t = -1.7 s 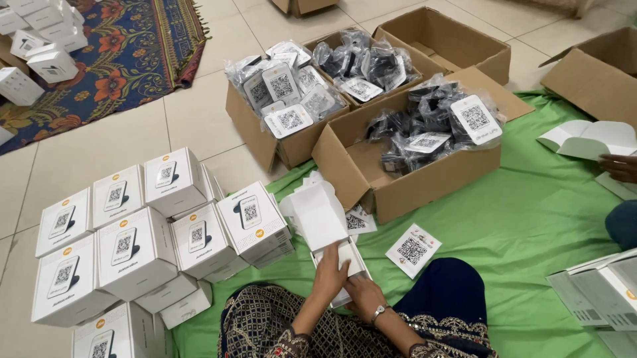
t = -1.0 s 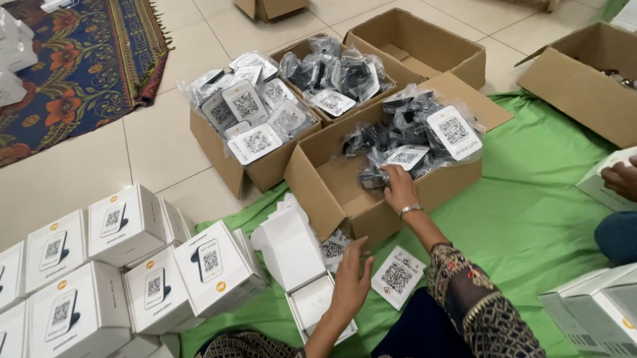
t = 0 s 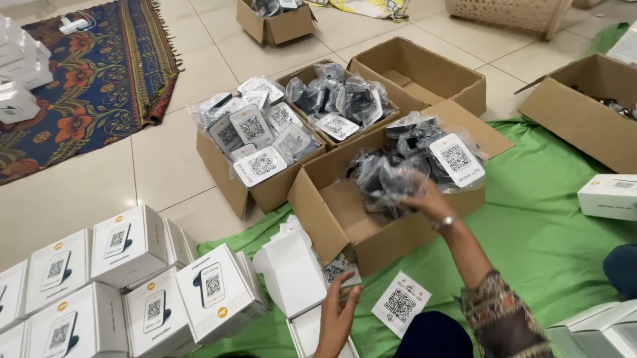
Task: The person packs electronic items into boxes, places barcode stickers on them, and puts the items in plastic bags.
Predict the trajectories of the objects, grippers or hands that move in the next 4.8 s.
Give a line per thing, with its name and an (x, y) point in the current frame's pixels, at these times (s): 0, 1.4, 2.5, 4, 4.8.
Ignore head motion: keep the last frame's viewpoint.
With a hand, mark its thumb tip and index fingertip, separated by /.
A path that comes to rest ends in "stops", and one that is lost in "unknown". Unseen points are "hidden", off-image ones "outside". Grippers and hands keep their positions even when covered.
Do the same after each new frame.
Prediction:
bagged QR sound device: (390, 185) outside (336, 351) (330, 336) (318, 331)
QR code sticker card: (400, 303) (400, 303) (400, 303) (409, 305) (334, 335)
left hand: (357, 288)/(352, 273) outside/(313, 328) (321, 351)/(326, 337) (322, 349)/(308, 338) outside/(308, 323)
right hand: (397, 201)/(395, 170) outside/(338, 352) outside/(355, 354) (367, 316)/(389, 287) (348, 340)/(337, 323)

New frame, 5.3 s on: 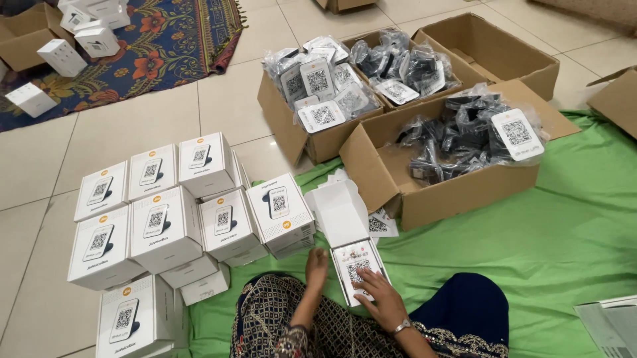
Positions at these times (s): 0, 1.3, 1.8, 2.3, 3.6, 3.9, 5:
white product box: (355, 257) (360, 257) (363, 265) (361, 267) (370, 264) (369, 262) (365, 281)
QR code sticker card: (358, 270) (361, 268) (357, 290) (367, 287) (367, 287) (367, 287) hidden
left hand: (326, 251)/(323, 248) (327, 229)/(334, 230) (340, 251)/(342, 240) (328, 255)/(327, 248) (347, 248)/(345, 244) (348, 249)/(346, 244) (351, 288)/(336, 278)
right hand: (356, 295)/(354, 284) (358, 290)/(355, 281) (359, 289)/(357, 280) (399, 282)/(408, 268) (400, 248)/(392, 249) (398, 245)/(393, 246) (381, 276)/(386, 276)

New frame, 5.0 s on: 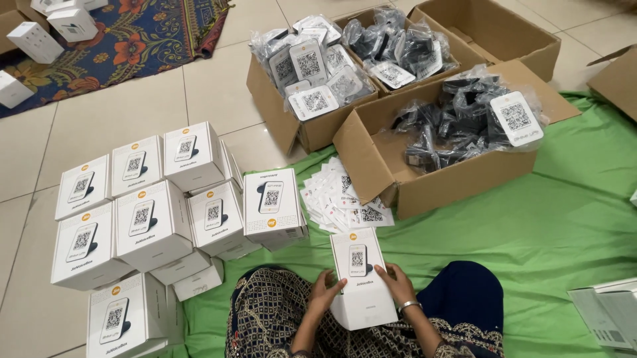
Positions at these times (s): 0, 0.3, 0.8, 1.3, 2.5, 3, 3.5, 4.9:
white product box: (360, 273) (361, 274) (365, 263) (366, 262) (359, 247) (364, 279) (270, 206) (204, 200)
left hand: (346, 280)/(331, 269) (345, 278)/(338, 271) (336, 245)/(334, 246) (338, 244)/(336, 245) (347, 256)/(326, 235) (359, 314)/(346, 263) (265, 257)/(233, 231) (201, 241)/(167, 216)
right hand: (376, 267)/(381, 266) (379, 272)/(376, 267) (389, 246)/(387, 243) (387, 243)/(385, 241) (376, 255)/(384, 235) (379, 305)/(377, 268) (284, 257)/(283, 237) (214, 237)/(203, 201)

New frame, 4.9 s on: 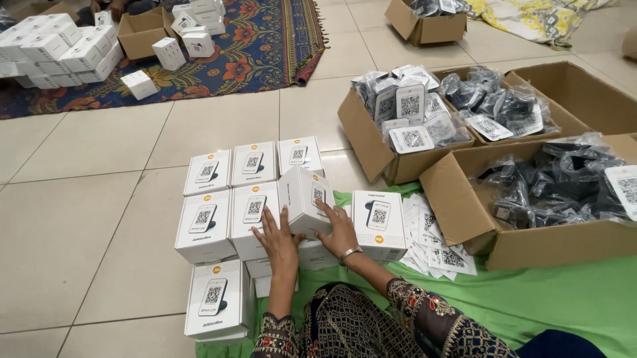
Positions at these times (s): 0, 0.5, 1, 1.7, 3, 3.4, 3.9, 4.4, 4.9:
white product box: (378, 222) (378, 222) (378, 222) (394, 231) (456, 308) (459, 295) (462, 287) (465, 285) (456, 288)
left hand: (303, 236)/(284, 206) (304, 232)/(286, 206) (294, 233)/(289, 205) (379, 262)/(350, 250) (422, 296)/(408, 301) (437, 275)/(417, 270) (463, 352)/(455, 293) (446, 326)/(445, 280) (420, 313)/(424, 282)
right hand: (316, 235)/(317, 200) (314, 230)/(328, 194) (316, 235)/(309, 206) (387, 220)/(402, 199) (480, 312)/(469, 306) (472, 315)/(477, 305) (467, 318)/(463, 315) (448, 315)/(450, 299) (441, 325)/(440, 309)

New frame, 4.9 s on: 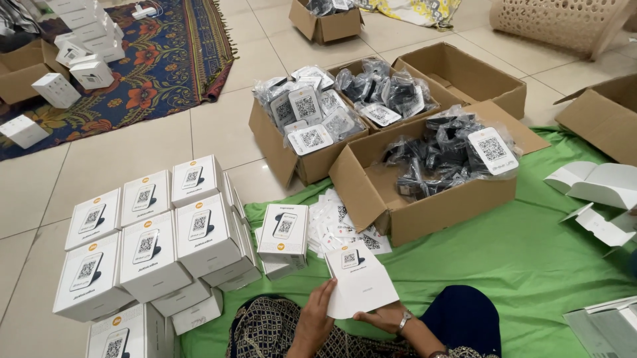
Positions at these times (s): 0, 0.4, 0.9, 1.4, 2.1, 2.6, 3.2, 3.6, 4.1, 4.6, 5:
white product box: (358, 278) (354, 276) (357, 278) (353, 271) (355, 268) stops
bagged QR sound device: (413, 185) (413, 185) (413, 185) (413, 185) (413, 185) (413, 185) (415, 184) (413, 186) (399, 202) (397, 201) (408, 165)
left hand: (334, 310)/(332, 279) (331, 289)/(334, 285) (326, 266)/(333, 268) (320, 228)/(305, 215) (348, 281)/(348, 273) (353, 274)/(351, 273) (347, 293)/(344, 281) (347, 295)/(344, 281) (347, 293)/(344, 281) (346, 293)/(345, 280) (346, 287)/(348, 278)
right hand: (355, 316)/(358, 299) (345, 310)/(348, 281) (358, 301)/(358, 292) (357, 299)/(352, 289) (359, 299)/(355, 286) (356, 306)/(355, 292) (415, 185)/(416, 175) (415, 180)/(416, 179) (399, 182)/(405, 181) (400, 209)/(394, 186) (401, 189)/(415, 175)

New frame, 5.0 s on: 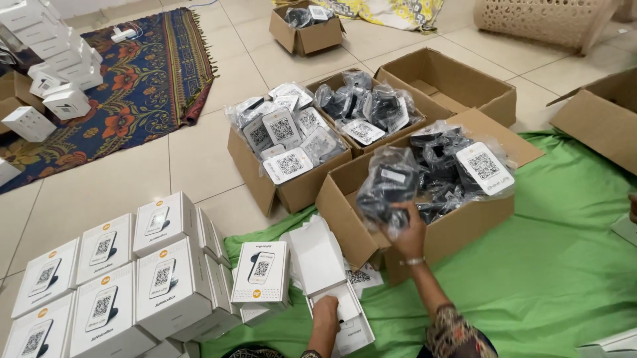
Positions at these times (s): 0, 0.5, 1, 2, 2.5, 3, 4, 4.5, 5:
bagged QR sound device: (388, 189) (372, 332) outside outside (359, 357) (350, 314) (341, 310) (341, 308) (334, 310)
left hand: (333, 323)/(334, 313) (322, 299)/(347, 308) (343, 322)/(340, 323) (277, 335)/(323, 297) (329, 327)/(333, 318) (334, 318)/(341, 309) (334, 341)/(326, 311) (335, 317)/(336, 289) (337, 312)/(333, 289)
right hand: (379, 221)/(394, 205) outside/(386, 326) outside outside outside (367, 322)/(365, 318) (360, 330)/(361, 308) (373, 284)/(368, 282) (364, 281)/(360, 271)

